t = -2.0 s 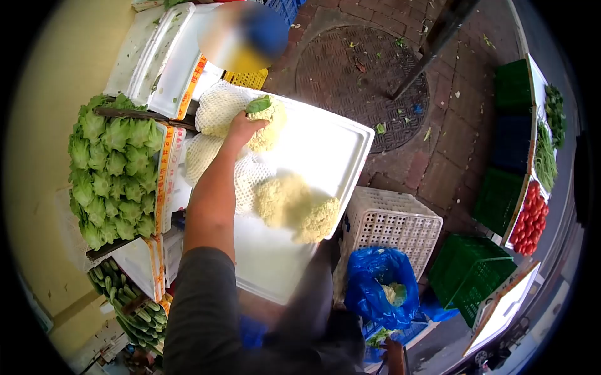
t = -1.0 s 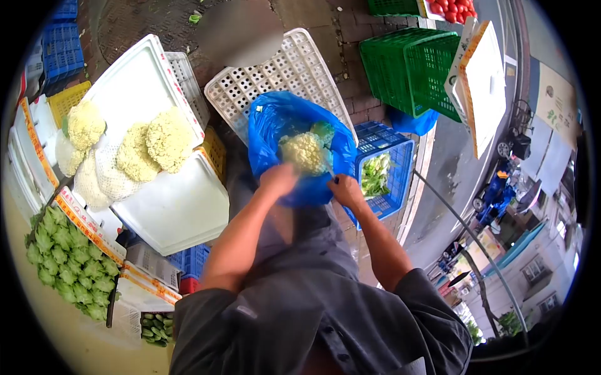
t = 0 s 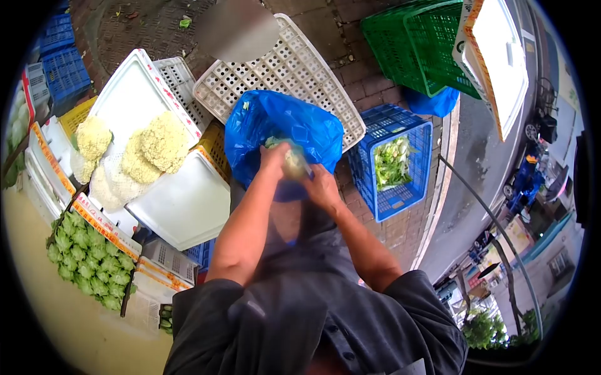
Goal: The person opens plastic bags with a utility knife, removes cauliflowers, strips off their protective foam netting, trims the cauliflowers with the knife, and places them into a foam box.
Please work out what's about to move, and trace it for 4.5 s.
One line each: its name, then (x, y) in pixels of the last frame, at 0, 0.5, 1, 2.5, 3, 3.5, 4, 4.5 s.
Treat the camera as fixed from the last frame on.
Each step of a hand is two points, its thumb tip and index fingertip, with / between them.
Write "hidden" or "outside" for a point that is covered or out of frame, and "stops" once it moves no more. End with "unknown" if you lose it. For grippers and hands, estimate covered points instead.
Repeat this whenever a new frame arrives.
large cauliflower: (289, 159) (290, 169) (286, 162) (400, 240) (405, 236) (414, 240) (412, 241) (405, 236)
blue utility knife: (310, 174) (323, 166) (321, 178) (405, 257) (418, 248) (423, 246) (428, 243) (435, 245)
cauliflower stalk piece: hidden hidden hidden hidden hidden hidden (421, 244) (439, 230)
left hand: (289, 145)/(270, 144) (283, 175)/(269, 163) (282, 175)/(251, 156) (408, 224)/(406, 208) (413, 221)/(412, 205) (424, 226)/(420, 216) (424, 227)/(419, 218) (416, 221)/(412, 210)
right hand: (306, 178)/(307, 164) (318, 172)/(319, 159) (311, 184)/(315, 164) (408, 260)/(417, 236) (417, 253)/(420, 237) (423, 246)/(424, 233) (424, 245)/(422, 240) (436, 238)/(437, 236)

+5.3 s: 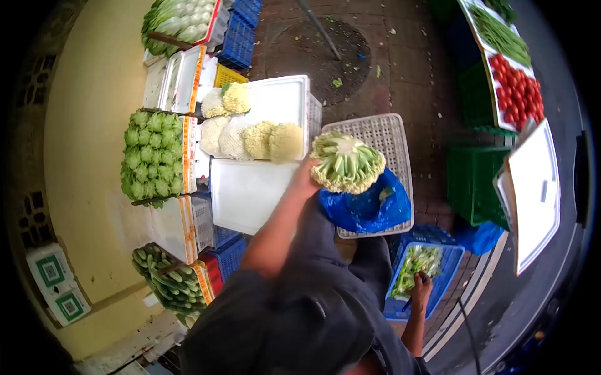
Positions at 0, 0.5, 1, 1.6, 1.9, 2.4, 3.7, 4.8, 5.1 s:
large cauliflower: (347, 162) (268, 104) (259, 96) stops
leafy cauliflower: hidden (386, 199) (386, 199) (386, 199) (386, 199) (392, 199) (374, 196) (437, 233) (430, 268)
blue plastic bag: (368, 202) (368, 202) (368, 202) (368, 202) (365, 196) (361, 199) (371, 195) (455, 277) (460, 314)
blue utility knife: (409, 301) (403, 267) (397, 245) (385, 229) (376, 196) (411, 203) (395, 230) (439, 318) (447, 337)
left hand: (318, 159)/(327, 150) (253, 107)/(260, 107) (246, 98)/(252, 103) (268, 111)/(272, 115) (358, 173)/(360, 177) (400, 200)/(383, 191) (385, 202)/(384, 189) (439, 238)/(444, 234) (437, 260)/(441, 253)
right hand: (418, 273)/(418, 273) (394, 239)/(401, 241) (387, 217)/(395, 221) (377, 211)/(384, 216) (369, 195)/(373, 193) (406, 203)/(417, 199) (391, 225)/(391, 222) (432, 308)/(437, 302) (447, 336)/(448, 333)

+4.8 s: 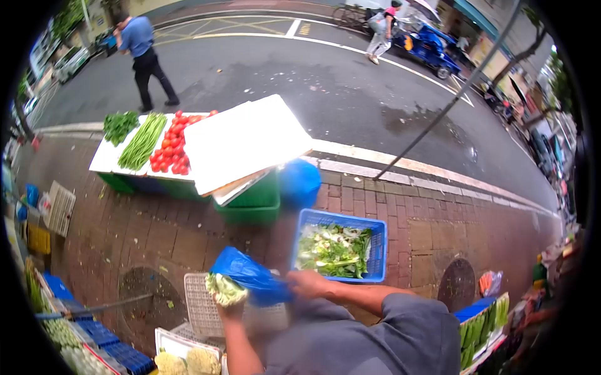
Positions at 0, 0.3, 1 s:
leafy cauliflower: (226, 288) (258, 290) (284, 276)
blue plastic bag: (252, 276) (305, 249) (347, 244)
blue utility knife: (320, 262) (345, 244) (309, 271)
left hand: (227, 289)/(231, 279) (239, 293)/(248, 279) (272, 278)/(282, 272)
right hand: (292, 285)/(290, 279) (341, 246)/(342, 242) (311, 280)/(305, 262)

